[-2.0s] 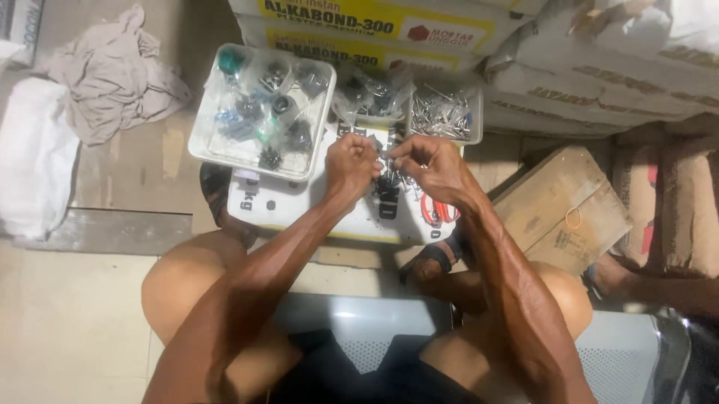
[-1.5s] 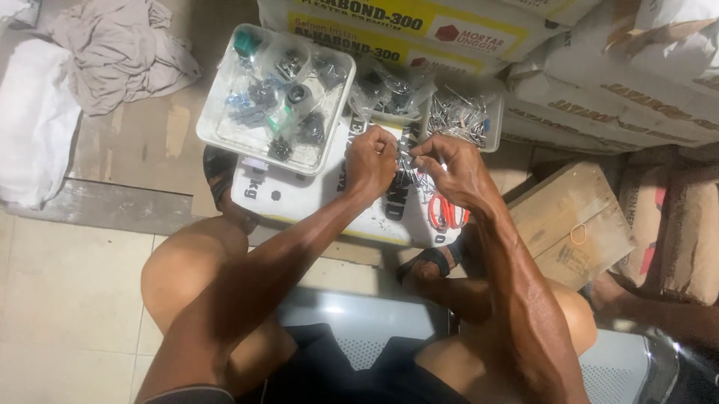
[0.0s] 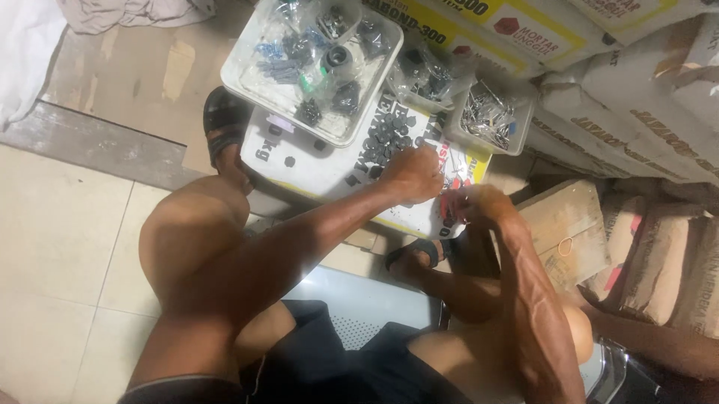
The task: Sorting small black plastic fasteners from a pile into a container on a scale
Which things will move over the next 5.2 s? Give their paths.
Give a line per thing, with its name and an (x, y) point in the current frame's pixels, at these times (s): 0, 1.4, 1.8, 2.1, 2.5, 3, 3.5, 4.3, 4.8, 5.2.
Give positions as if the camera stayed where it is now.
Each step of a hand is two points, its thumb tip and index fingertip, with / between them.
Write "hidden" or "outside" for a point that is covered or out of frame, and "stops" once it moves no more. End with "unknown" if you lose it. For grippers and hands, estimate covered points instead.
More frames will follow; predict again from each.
metal pin with black washer: hidden hidden hidden (411, 152) (421, 164) (443, 169) hidden hidden hidden hidden
left hand: (438, 179)/(427, 173) (407, 155)/(403, 159) (409, 140)/(410, 144) (406, 140)/(411, 145) (410, 149)/(411, 153) (435, 170)/(438, 173) (423, 182)/(421, 186) stops
right hand: (461, 213)/(453, 208) (455, 170)/(454, 165) (445, 170)/(442, 164) (431, 168)/(429, 163) (431, 168)/(429, 166) (442, 176)/(443, 173) (448, 219)/(448, 214) (452, 222)/(449, 211) (449, 222)/(450, 219) (447, 206)/(447, 201)

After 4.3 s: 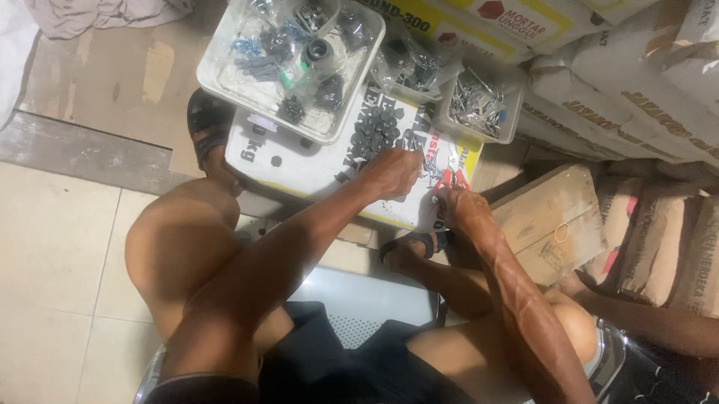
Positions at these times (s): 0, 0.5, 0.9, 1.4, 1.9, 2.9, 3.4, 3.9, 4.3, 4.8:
left hand: (413, 173)/(409, 176) (413, 172)/(410, 176) (412, 170)/(410, 174) (399, 168)/(399, 169) (394, 157)/(395, 160) (394, 147)/(386, 159) (385, 151)/(387, 153) (406, 149)/(409, 150) (413, 140)/(414, 142) (412, 146)/(416, 139)
right hand: (446, 214)/(442, 202) (442, 214)/(444, 210) (440, 198)/(440, 192) (451, 182)/(455, 174) (434, 170)/(439, 170) (448, 160)/(448, 156) (435, 169)/(437, 171) (425, 166)/(424, 168) (425, 160)/(423, 162) (419, 156)/(419, 161)

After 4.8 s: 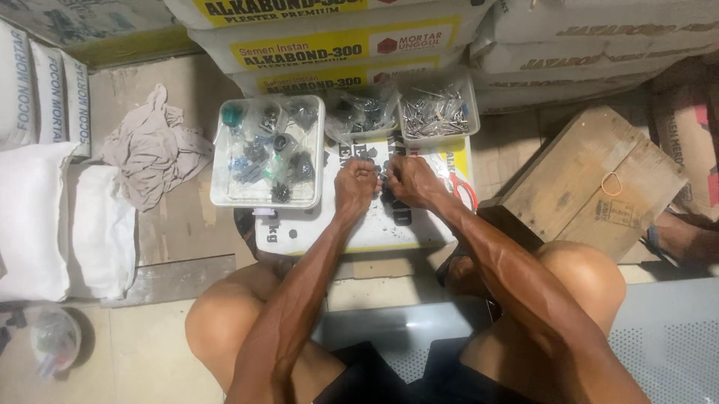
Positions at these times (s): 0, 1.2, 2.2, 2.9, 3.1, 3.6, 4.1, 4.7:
metal pin with black washer: (377, 175) (382, 164) (388, 170) (417, 170) hidden hidden hidden hidden
metal pin with black washer: hidden hidden hidden hidden hidden (378, 179) (376, 172) (374, 163)
left hand: (372, 175)/(374, 169) (374, 162)/(381, 154) (382, 172)/(388, 166) (386, 184)/(390, 187) (378, 187)/(382, 187) (379, 198)/(381, 198) (376, 181)/(380, 185) (360, 160)/(361, 154)
right hand: (389, 179)/(394, 182) (389, 172)/(377, 148) (389, 181)/(384, 167) (421, 176)/(419, 182) (418, 182)/(414, 181) (403, 174)/(405, 172) (395, 165)/(390, 161) (384, 171)/(375, 162)

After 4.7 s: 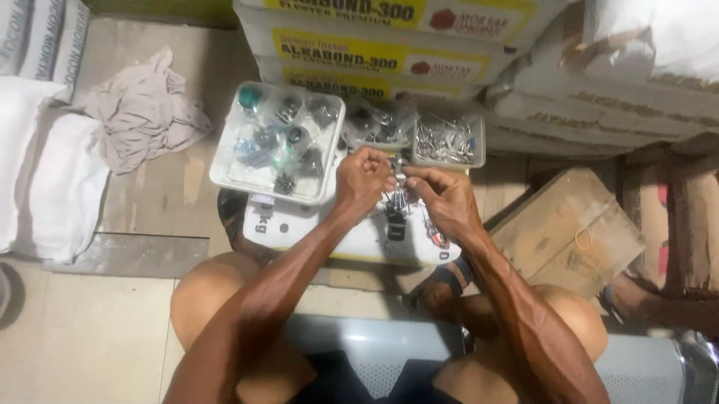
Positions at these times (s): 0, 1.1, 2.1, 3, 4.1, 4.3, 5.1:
metal pin with black washer: hidden hidden hidden (385, 208) (396, 175) hidden hidden
left hand: (383, 165)/(385, 160) (423, 186)/(401, 187) (384, 211)/(376, 214) (388, 207)/(388, 209) (395, 176)/(398, 173) (389, 187)/(392, 182) (373, 204)/(375, 205)
right hand: (411, 181)/(403, 170) (410, 189)/(409, 188) (434, 196)/(432, 194) (416, 201)/(419, 197) (399, 175)/(398, 168) (418, 200)/(420, 191) (406, 212)/(405, 212)

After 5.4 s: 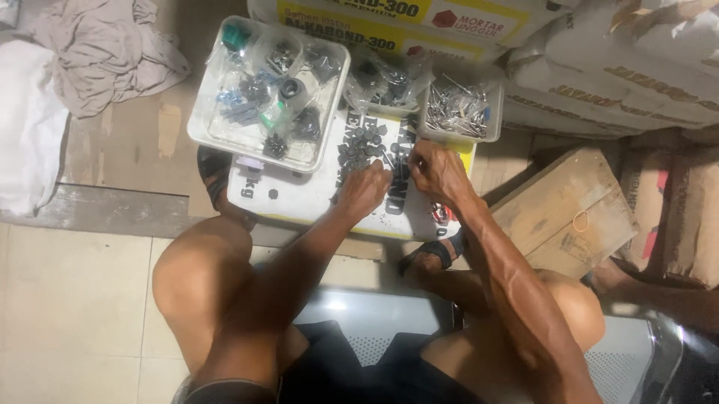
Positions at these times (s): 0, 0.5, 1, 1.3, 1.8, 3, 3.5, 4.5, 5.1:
metal pin with black washer: hidden (384, 160) (387, 153) (388, 158) (412, 148) hidden hidden hidden hidden
left hand: (384, 182)/(383, 183) (387, 181)/(386, 181) (377, 151)/(378, 144) (378, 151)/(377, 143) (413, 149)/(413, 143) (372, 168)/(370, 174) (375, 159)/(376, 154) (395, 162)/(400, 156) (361, 172)/(361, 179)
right hand: (412, 169)/(415, 166) (412, 161)/(409, 156) (397, 167)/(388, 151) (398, 167)/(390, 156) (415, 152)/(419, 145) (412, 176)/(416, 177) (397, 170)/(393, 169) (428, 168)/(434, 169) (435, 184)/(434, 193)

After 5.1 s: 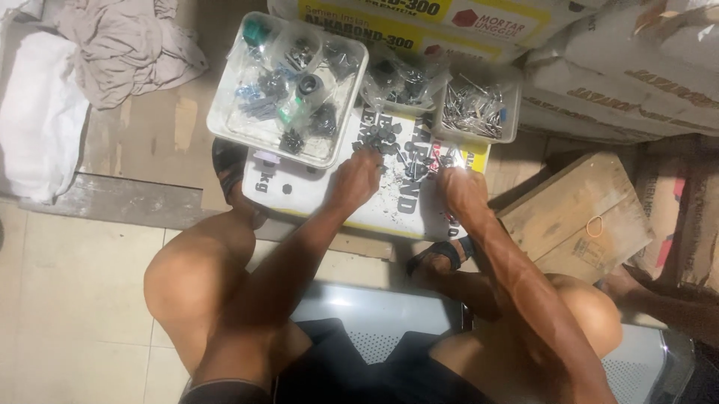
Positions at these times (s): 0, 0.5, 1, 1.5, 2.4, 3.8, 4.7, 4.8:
metal pin with black washer: hidden (389, 158) (399, 163) (411, 159) hidden hidden hidden hidden
left hand: (375, 168)/(375, 174) (387, 163)/(386, 164) (400, 161)/(403, 159) (401, 159)/(405, 159) (411, 161)/(415, 154) (380, 146)/(383, 152) (404, 158)/(405, 162) (405, 158)/(406, 161)
right hand: (448, 182)/(447, 191) (436, 178)/(440, 178) (416, 179)/(418, 181) (417, 166)/(416, 165) (456, 177)/(459, 166) (423, 171)/(426, 176) (417, 161)/(422, 168) (415, 166)/(418, 173)

